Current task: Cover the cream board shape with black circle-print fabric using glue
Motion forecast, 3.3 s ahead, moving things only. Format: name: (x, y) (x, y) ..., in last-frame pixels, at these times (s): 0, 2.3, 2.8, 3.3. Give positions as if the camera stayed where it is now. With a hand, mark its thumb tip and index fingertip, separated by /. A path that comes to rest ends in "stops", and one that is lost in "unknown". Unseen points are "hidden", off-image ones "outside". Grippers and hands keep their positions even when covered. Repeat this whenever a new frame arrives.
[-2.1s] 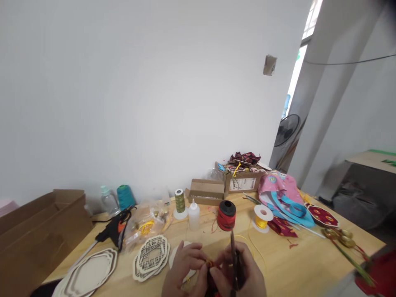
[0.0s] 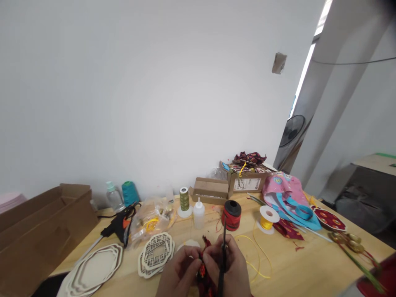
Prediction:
black-handled scissors: (223, 262) hidden hidden (230, 270)
maroon fabric with gold pattern: (207, 252) (233, 284) (235, 286) outside
black circle-print fabric: (205, 280) (208, 295) (211, 295) hidden
left hand: (202, 259)/(199, 265) (205, 276)/(209, 256) (205, 286)/(210, 251) (218, 284)/(219, 256)

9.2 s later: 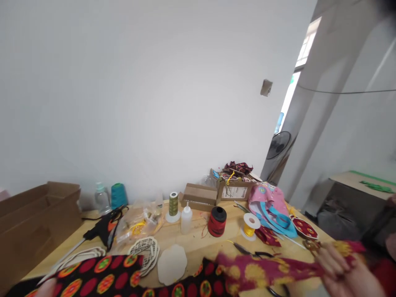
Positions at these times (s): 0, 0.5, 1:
maroon fabric with gold pattern: (278, 269) (279, 254) (245, 256)
right hand: (336, 242)/(351, 264) (330, 218)/(339, 240) (233, 276)/(232, 264)

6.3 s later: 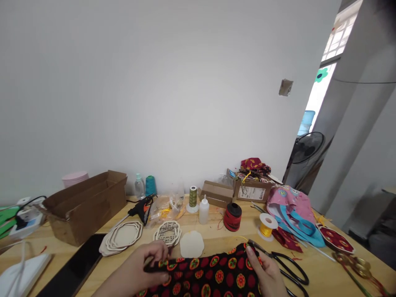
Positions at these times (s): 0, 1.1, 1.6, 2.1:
black circle-print fabric: (207, 276) (224, 291) (196, 273) (187, 265)
left hand: (167, 274)/(152, 270) outside/(194, 291) (157, 248)/(162, 250) (128, 210)/(129, 213)
right hand: (245, 247)/(237, 248) (241, 235)/(238, 248) (245, 244)/(241, 243) (264, 258)/(266, 261)

